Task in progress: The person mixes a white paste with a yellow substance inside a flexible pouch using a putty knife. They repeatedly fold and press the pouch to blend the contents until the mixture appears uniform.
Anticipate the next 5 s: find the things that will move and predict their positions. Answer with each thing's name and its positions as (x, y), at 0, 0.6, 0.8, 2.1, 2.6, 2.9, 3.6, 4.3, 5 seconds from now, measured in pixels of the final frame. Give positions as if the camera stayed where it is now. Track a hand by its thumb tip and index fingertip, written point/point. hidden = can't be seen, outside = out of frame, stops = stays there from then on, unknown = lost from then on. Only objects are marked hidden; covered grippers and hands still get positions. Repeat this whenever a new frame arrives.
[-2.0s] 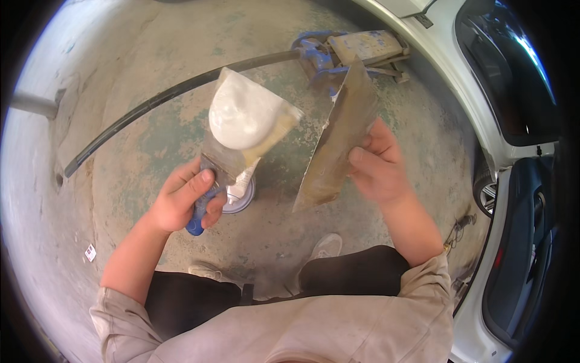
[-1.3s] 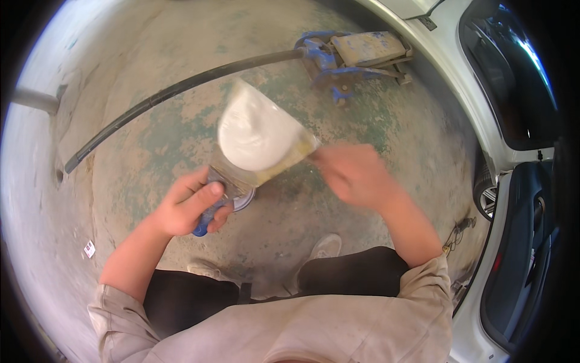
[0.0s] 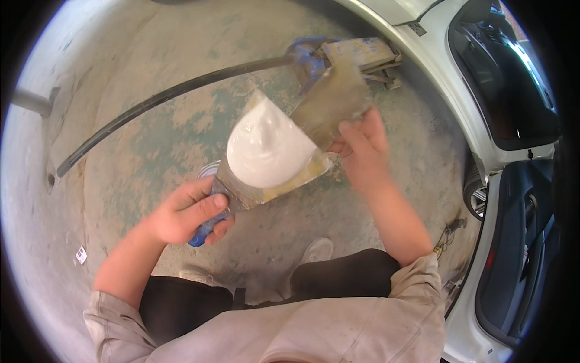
blue-handled putty knife: (256, 170) (232, 146) (239, 151) (257, 185) (238, 144) (263, 173) (256, 172) (243, 143) (258, 182)
rectangular metal scraper blade: (330, 104) (298, 147) (331, 125) (319, 183) (349, 115) (351, 103) (325, 168) (316, 148) (358, 125)
left hand: (222, 198)/(244, 201) (208, 175)/(230, 179) (213, 174)/(233, 176) (226, 201)/(254, 180) (220, 173)/(236, 171) (236, 197)/(250, 201) (229, 200)/(242, 206) (210, 173)/(234, 181) (221, 205)/(241, 209)
right hand: (343, 122)/(343, 102) (316, 160)/(306, 138) (335, 149)/(334, 123) (342, 156)/(314, 135) (382, 115)/(366, 94) (366, 125)/(366, 97) (324, 178)/(312, 141) (332, 154)/(327, 128) (353, 139)/(343, 113)

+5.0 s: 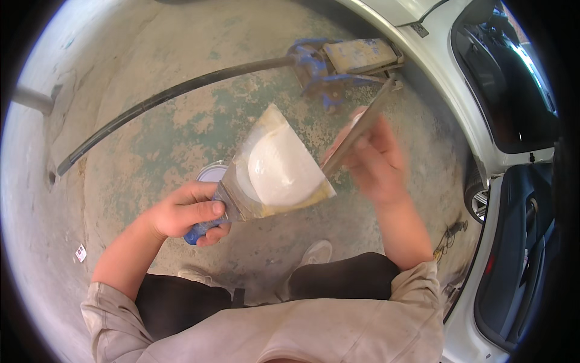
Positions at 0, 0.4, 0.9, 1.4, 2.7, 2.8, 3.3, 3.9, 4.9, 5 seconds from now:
blue-handled putty knife: (256, 183) (261, 189) (261, 159) (261, 161) (238, 144) (237, 153) (243, 153) (249, 120) (265, 176) (260, 165)
rectangular metal scraper blade: (359, 127) (334, 144) (296, 206) hidden (269, 125) (267, 137) (307, 106) (284, 162) (334, 160) (343, 147)
left hand: (219, 207)/(240, 211) (218, 216)/(240, 227) (212, 197)/(242, 202) (214, 195)/(241, 200) (246, 182)/(248, 177) (246, 184)/(247, 180) (231, 188)/(243, 181) (232, 188)/(235, 145) (219, 187)/(244, 161) (220, 187)/(242, 160)
right hand: (354, 142)/(345, 115) (329, 156)/(294, 117) (293, 174)/(268, 144) (303, 160)/(279, 140) (289, 160)/(269, 130) (289, 162)/(267, 133) (324, 130)/(314, 110) (297, 155)/(287, 153) (353, 140)/(331, 123) (365, 133)/(343, 112)

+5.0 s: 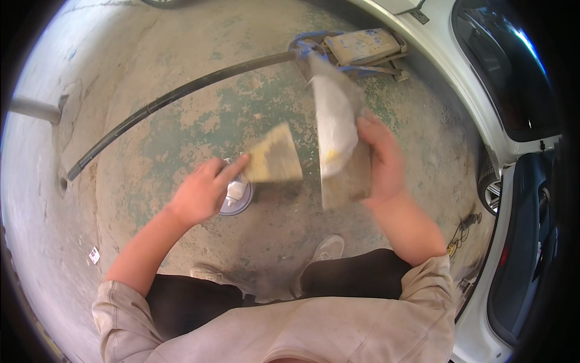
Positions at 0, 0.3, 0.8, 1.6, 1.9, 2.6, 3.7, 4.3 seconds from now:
blue-handled putty knife: (263, 161) (255, 156) (261, 167) (266, 174) (256, 165) (244, 144) (300, 205) (255, 153)
rectangular metal scraper blade: (341, 136) (364, 87) (307, 129) (342, 96) (310, 135) (314, 148) (340, 97) (313, 191)
left hand: (224, 184)/(244, 156) (229, 187)/(247, 185) (237, 193)/(251, 194) (238, 199)/(253, 200) (228, 192)/(242, 192) (215, 176)/(237, 174) (258, 227)/(283, 227) (208, 187)/(241, 184)
right hand: (362, 120)/(339, 101) (388, 94)/(376, 82) (323, 149)/(307, 118) (350, 125)/(345, 107) (327, 165)/(313, 137) (333, 155)/(339, 158) (337, 120)/(301, 93) (314, 150)/(301, 131)

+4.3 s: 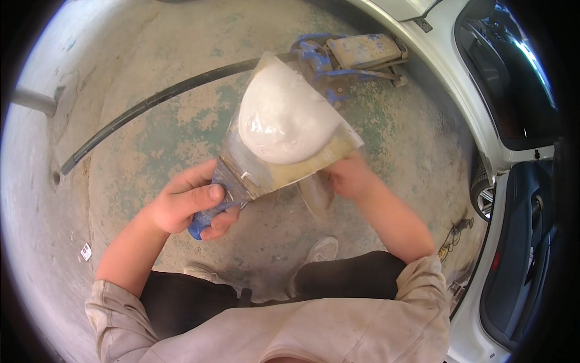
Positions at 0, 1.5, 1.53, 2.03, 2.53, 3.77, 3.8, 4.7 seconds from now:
blue-handled putty knife: (265, 152) (249, 138) (253, 143) (255, 151) (243, 137) (208, 166) (213, 168) (252, 169)
rectangular metal scraper blade: (315, 192) (350, 103) (355, 100) (314, 154) (326, 139) (263, 186) (265, 187) (315, 178)
left hand: (215, 187)/(248, 184) (228, 171)/(249, 163) (230, 174)/(251, 168) (227, 180)/(248, 174) (231, 169)/(242, 161) (265, 190)/(284, 176) (270, 191)/(289, 176) (220, 178)/(243, 157)
right hand: (318, 152)/(305, 132) (364, 115)/(361, 100) (366, 115)/(365, 99) (331, 160)/(317, 131) (348, 133)/(331, 117) (290, 180)/(280, 158) (292, 181)/(282, 159) (335, 164)/(317, 139)

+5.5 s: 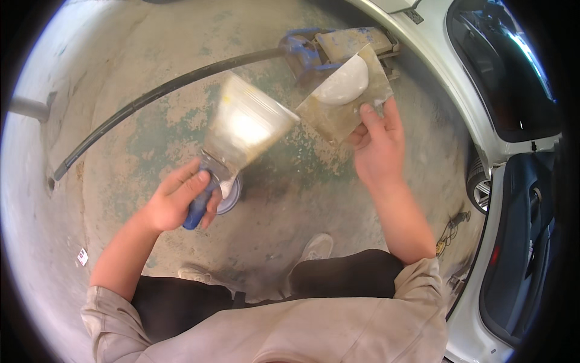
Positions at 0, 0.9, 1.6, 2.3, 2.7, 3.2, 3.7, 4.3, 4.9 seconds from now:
blue-handled putty knife: (234, 145) (242, 159) (233, 140) (231, 135) (235, 147) (256, 182) (234, 144) (222, 139) (243, 154)
rectangular metal scraper blade: (346, 94) (302, 160) (288, 164) (312, 116) (303, 141) (308, 216) (292, 152) (349, 98) (325, 101)
left hand: (205, 170)/(217, 182) (210, 183)/(222, 198) (199, 168)/(217, 180) (195, 162)/(212, 175) (192, 173)/(215, 188) (210, 201)/(233, 217) (198, 174)/(221, 187) (192, 165)/(211, 180) (212, 176)/(228, 189)
right hand: (367, 107)/(365, 82) (313, 163)/(291, 128) (309, 172)/(291, 143) (323, 139)/(325, 122) (317, 146)/(311, 115) (294, 177)/(269, 153) (309, 151)/(305, 127) (365, 125)/(364, 94) (325, 138)/(322, 116)

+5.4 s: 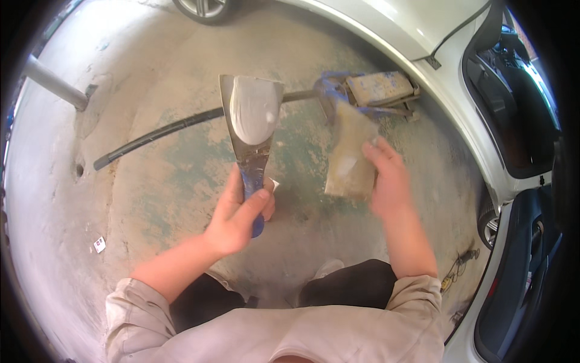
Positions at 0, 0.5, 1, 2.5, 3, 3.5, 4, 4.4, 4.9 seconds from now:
blue-handled putty knife: (252, 141) (283, 193) (269, 199) (270, 177) (260, 166) (268, 177) (280, 167) (284, 184) (283, 187)
rectangular metal scraper blade: (352, 152) (314, 199) (321, 197) (327, 166) (297, 156) (294, 145) (297, 192) (329, 181) (352, 127)
left hand: (265, 194)/(263, 173) (259, 213)/(271, 185) (236, 205)/(258, 194) (242, 203)/(256, 206) (257, 190)/(265, 195) (250, 198)/(256, 208) (255, 205)/(262, 166) (244, 199)/(266, 176) (260, 209)/(272, 212)
right hand: (368, 145)/(358, 134) (322, 178)/(305, 176) (341, 174)/(324, 169) (338, 188)/(336, 182) (303, 194)/(288, 166) (325, 165)/(310, 141) (311, 169)/(298, 169) (340, 160)/(322, 153) (362, 158)/(359, 137)

